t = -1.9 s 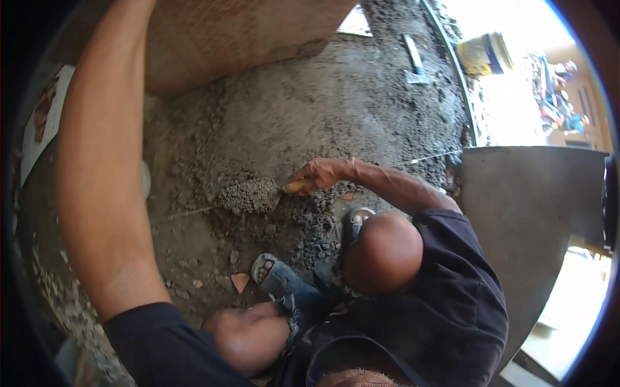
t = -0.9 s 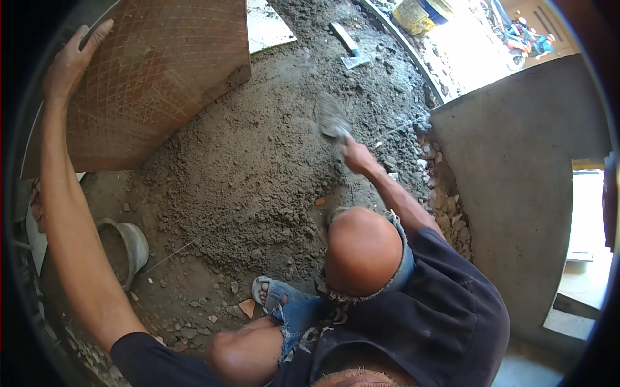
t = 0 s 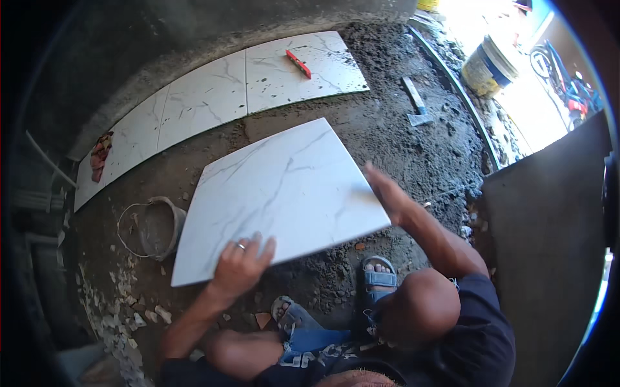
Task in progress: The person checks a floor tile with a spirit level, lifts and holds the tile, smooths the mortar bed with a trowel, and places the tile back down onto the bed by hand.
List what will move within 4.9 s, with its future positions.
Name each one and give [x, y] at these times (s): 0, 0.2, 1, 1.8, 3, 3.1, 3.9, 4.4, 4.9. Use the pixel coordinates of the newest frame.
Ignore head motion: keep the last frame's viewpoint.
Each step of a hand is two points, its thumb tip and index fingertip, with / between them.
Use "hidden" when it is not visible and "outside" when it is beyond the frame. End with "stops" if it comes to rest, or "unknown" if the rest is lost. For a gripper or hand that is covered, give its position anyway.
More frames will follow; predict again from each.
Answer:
large white marble-patterned tile: [279, 198] [280, 204] [297, 200] [327, 162] [326, 164] [329, 164] [325, 163] [326, 165] [319, 163]
wooden-handled trowel: [430, 229] [441, 245] stops
left hand: [261, 254]/[269, 239] [282, 279]/[280, 257] [216, 254]/[224, 260] [252, 207]/[259, 214] [267, 247]/[258, 246] [273, 256]/[261, 252] [270, 249]/[261, 229] [276, 253]/[264, 238] [270, 221]/[260, 206]
right hand: [368, 167]/[346, 181] [358, 210]/[356, 200] [383, 216]/[383, 220] [408, 176]/[406, 184] [402, 173]/[402, 165] [403, 173]/[403, 165] [408, 212]/[408, 197] [412, 211]/[409, 197] [406, 211]/[408, 192]

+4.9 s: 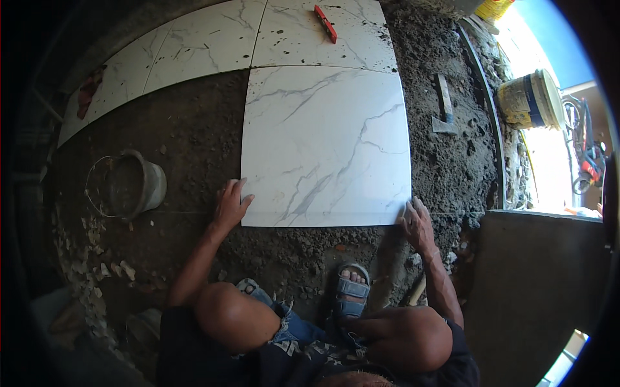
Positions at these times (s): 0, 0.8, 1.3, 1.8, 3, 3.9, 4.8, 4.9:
large white marble-patterned tile: [325, 143] [332, 145] [337, 138] [339, 131] [332, 139] [332, 167] [334, 157] [332, 158]
left hand: [255, 196]/[247, 177] [270, 144]/[261, 130] [341, 122]/[338, 100] [340, 125]/[337, 102] [263, 153]/[251, 143] [244, 222]/[234, 225] [243, 202]/[242, 213] [241, 203]/[240, 214]
right hand: [404, 221]/[412, 202] [392, 201]/[406, 186] [385, 191]/[404, 175] [372, 104]/[392, 91] [402, 179]/[412, 168] [407, 221]/[414, 227] [416, 201]/[416, 209] [415, 204]/[415, 212]

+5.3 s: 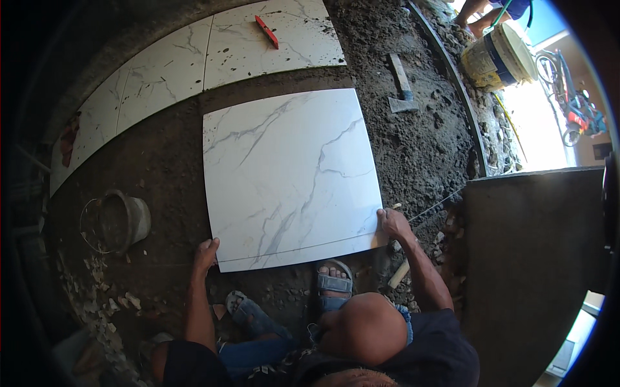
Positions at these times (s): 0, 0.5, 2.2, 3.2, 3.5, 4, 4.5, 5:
large white marble-patterned tile: [292, 176] [291, 154] [276, 156] [292, 146] [289, 152] [283, 151] [290, 167] [300, 234]
left hand: [217, 238]/[219, 248] [216, 211]/[219, 223] [212, 213]/[204, 218] [274, 184]/[270, 164] [211, 227]/[201, 225] [213, 223]/[213, 231] [197, 236]/[206, 244] [199, 303]/[208, 313]
right hand: [380, 209]/[384, 216] [382, 179]/[384, 186] [405, 224]/[413, 228] [388, 204]/[391, 188] [376, 200]/[384, 197] [377, 191]/[380, 197] [403, 198]/[401, 191] [425, 267]/[423, 257]

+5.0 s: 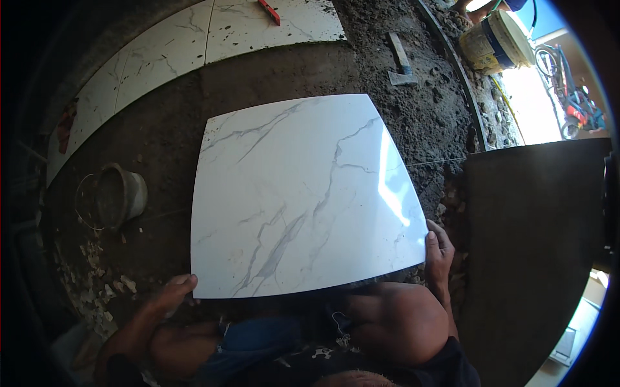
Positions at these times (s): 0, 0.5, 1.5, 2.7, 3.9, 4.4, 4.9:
large white marble-patterned tile: [302, 196] [308, 185] [301, 177] [262, 19] [357, 102] [324, 83] [309, 79]
wooden-handled trowel: [421, 230] [421, 230] [421, 230] [421, 230] [401, 110] [337, 98] [324, 98]
left hand: [195, 275]/[204, 288] [222, 269]/[223, 274] [223, 263]/[223, 267] outside [260, 12]/[234, 51] [229, 62]/[215, 101] [219, 71]/[212, 110]
right hand: [430, 234]/[427, 224] [374, 313]/[366, 296] [365, 307]/[358, 292] outside [409, 144]/[415, 142] [349, 113]/[353, 114] [340, 111]/[345, 113]

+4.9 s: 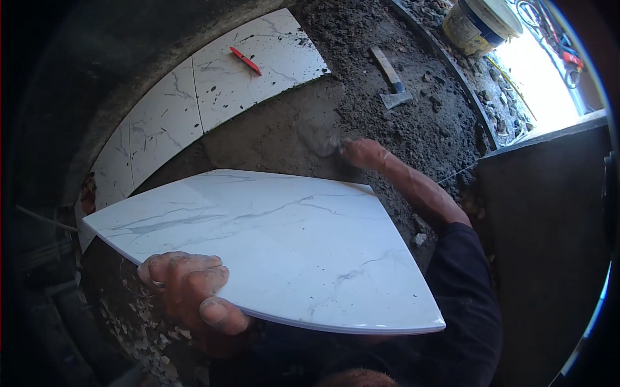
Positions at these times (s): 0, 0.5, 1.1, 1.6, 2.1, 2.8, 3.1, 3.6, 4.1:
large white marble-patterned tile: [276, 242] [266, 241] [260, 240] [260, 245] [261, 242] [272, 243] [272, 246] [280, 245] [282, 241]
wooden-handled trowel: [325, 141] [313, 141] [309, 117] [308, 119] [320, 121] [339, 115] [327, 146] [348, 155] [339, 156]
left hand: [214, 306]/[219, 281] [218, 301]/[226, 281] [223, 308]/[223, 276] [215, 309]/[226, 281] [224, 315]/[224, 281] [223, 307]/[221, 276] [218, 318]/[216, 282] [222, 315]/[215, 279] [226, 325]/[215, 278]
right hand: [342, 151]/[348, 149] [332, 145]/[341, 149] [318, 132]/[325, 137] [319, 135]/[328, 140] [332, 129]/[341, 135] [353, 121]/[360, 128] [349, 153]/[355, 154] [373, 168]/[377, 165] [364, 157]/[367, 154]

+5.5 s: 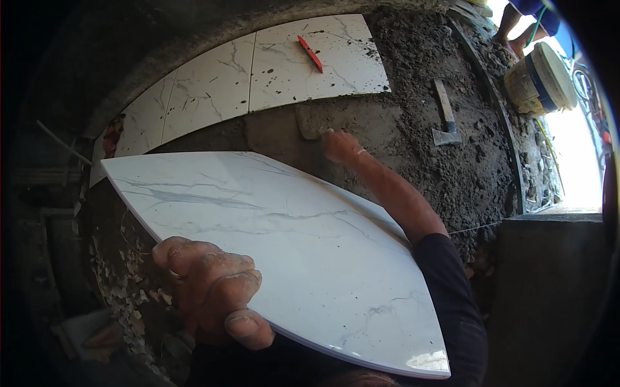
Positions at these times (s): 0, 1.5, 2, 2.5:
large white marble-patterned tile: [286, 242] [295, 250] [300, 247] [305, 251]
wooden-handled trowel: [314, 125] [377, 120] [324, 122] [333, 130]
right hand: [332, 147]/[333, 143] [388, 128]/[385, 135] [341, 141]/[342, 135] [352, 145]/[350, 141]

